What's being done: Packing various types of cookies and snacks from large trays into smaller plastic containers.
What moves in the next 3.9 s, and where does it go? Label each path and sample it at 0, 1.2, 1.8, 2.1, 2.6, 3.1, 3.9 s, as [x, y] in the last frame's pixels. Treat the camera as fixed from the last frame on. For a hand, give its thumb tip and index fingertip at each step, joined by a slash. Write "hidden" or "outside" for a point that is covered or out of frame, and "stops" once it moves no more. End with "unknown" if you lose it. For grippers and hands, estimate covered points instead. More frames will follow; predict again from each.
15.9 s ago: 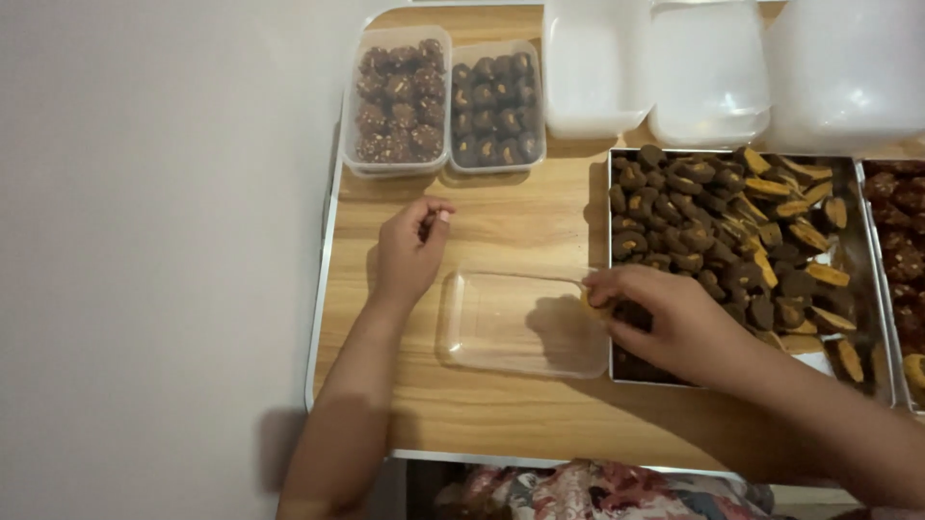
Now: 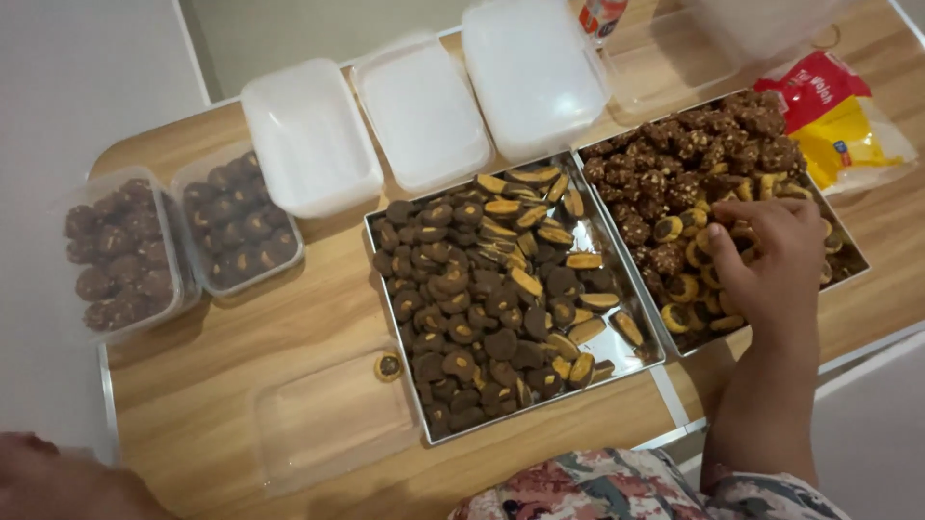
left hand: [68, 476]/[42, 454] [64, 388]/[93, 400] [102, 364]/[120, 374] [98, 365]/[119, 375] [124, 357]/[145, 386] [267, 358]/[273, 370] [249, 353]/[254, 384]
right hand: [714, 228]/[716, 211] [570, 292]/[560, 255] [417, 401]/[406, 376] [423, 408]/[408, 379] [414, 403]/[402, 380] [403, 385]/[392, 370] [611, 222]/[628, 203]

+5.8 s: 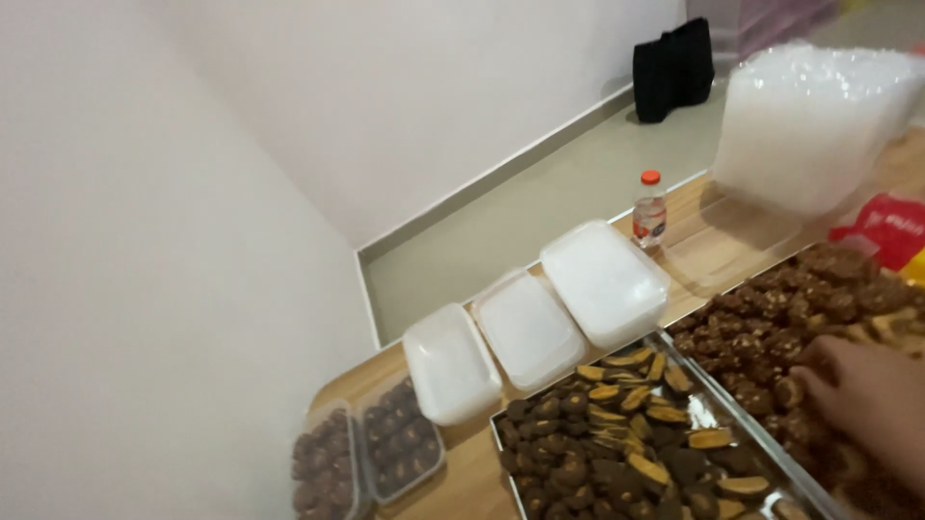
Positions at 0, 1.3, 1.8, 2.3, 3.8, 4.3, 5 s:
round yellow cookie with chocolate center: hidden hidden [780, 343] [787, 332] outside outside outside
right hand: [794, 373]/[813, 373] [793, 366]/[806, 363] [789, 342]/[787, 327] [796, 351]/[797, 317] outside outside outside

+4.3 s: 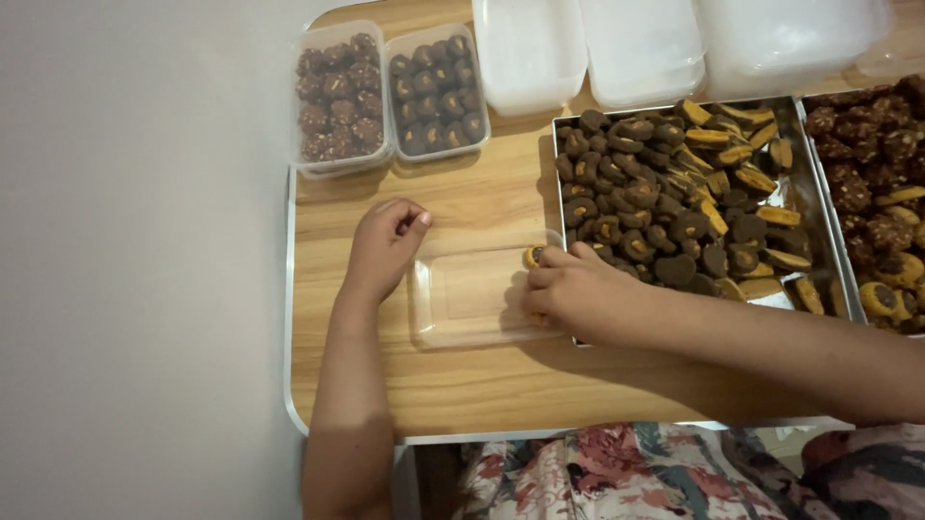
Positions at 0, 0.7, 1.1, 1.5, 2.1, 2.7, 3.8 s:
round yellow cookie with chocolate center: [900, 195] [900, 195] [900, 195] [900, 195] [900, 195] [902, 197] outside
right hand: [548, 321]/[543, 314] [568, 275]/[558, 283] [756, 164]/[718, 155] outside [904, 189]/[922, 209] [883, 198]/[913, 211] outside

